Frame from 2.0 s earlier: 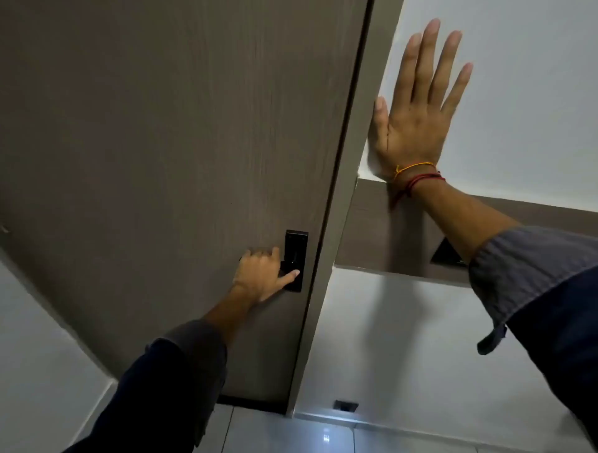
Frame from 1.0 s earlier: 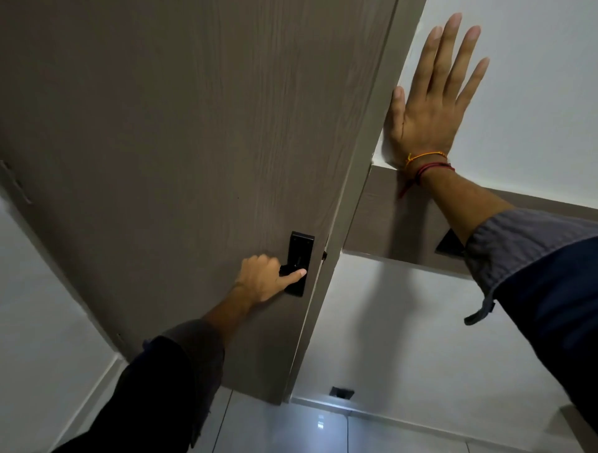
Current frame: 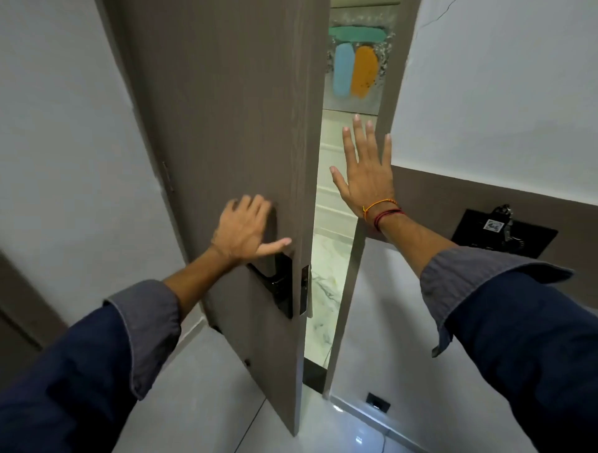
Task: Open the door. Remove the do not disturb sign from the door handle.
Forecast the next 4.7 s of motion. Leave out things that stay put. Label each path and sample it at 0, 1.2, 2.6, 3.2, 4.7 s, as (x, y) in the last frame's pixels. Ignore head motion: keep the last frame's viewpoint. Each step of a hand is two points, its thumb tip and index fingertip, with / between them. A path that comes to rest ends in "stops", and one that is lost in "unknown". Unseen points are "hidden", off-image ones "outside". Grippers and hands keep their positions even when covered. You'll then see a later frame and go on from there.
brown wooden door with black handle: (238, 182) (190, 226) (201, 237) stops
white do not disturb sign: hidden hidden (240, 323) (249, 296) (345, 277)
left hand: (290, 236)/(261, 213) (199, 201)/(177, 143) (251, 312)/(250, 314) (235, 281)/(239, 285) (309, 235)/(314, 239)
right hand: (334, 165)/(351, 127) (208, 214)/(204, 164) (228, 286)/(222, 290) (220, 266)/(209, 269) (344, 230)/(347, 232)

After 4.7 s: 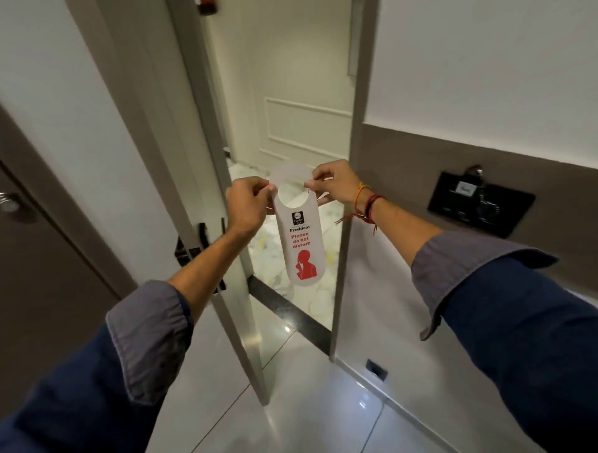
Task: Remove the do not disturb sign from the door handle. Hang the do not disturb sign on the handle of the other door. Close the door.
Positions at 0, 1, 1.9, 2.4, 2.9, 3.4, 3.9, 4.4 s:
brown wooden door with black handle: (178, 177) (178, 177) (178, 177) (178, 177) (178, 177) (178, 177) (178, 177) (159, 83)
white do not disturb sign: (299, 227) outside outside outside outside hidden hidden hidden
left hand: (270, 187)/(275, 192) outside outside outside outside (424, 210)/(427, 172) (164, 89)/(135, 23) (159, 85)/(155, 11)
right hand: (308, 187)/(311, 189) outside outside outside outside (468, 187)/(488, 168) (219, 85)/(231, 37) (321, 51)/outside

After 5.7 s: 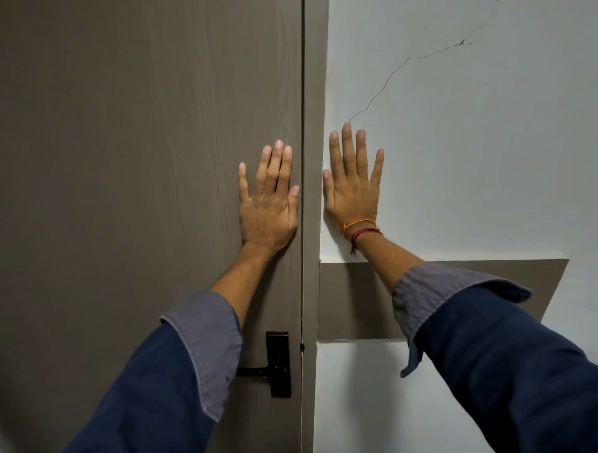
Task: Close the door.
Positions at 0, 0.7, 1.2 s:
brown wooden door with black handle: (154, 224) (178, 247) (165, 272)
left hand: (291, 186)/(279, 149) (291, 180)/(280, 148) (280, 232)/(273, 200)

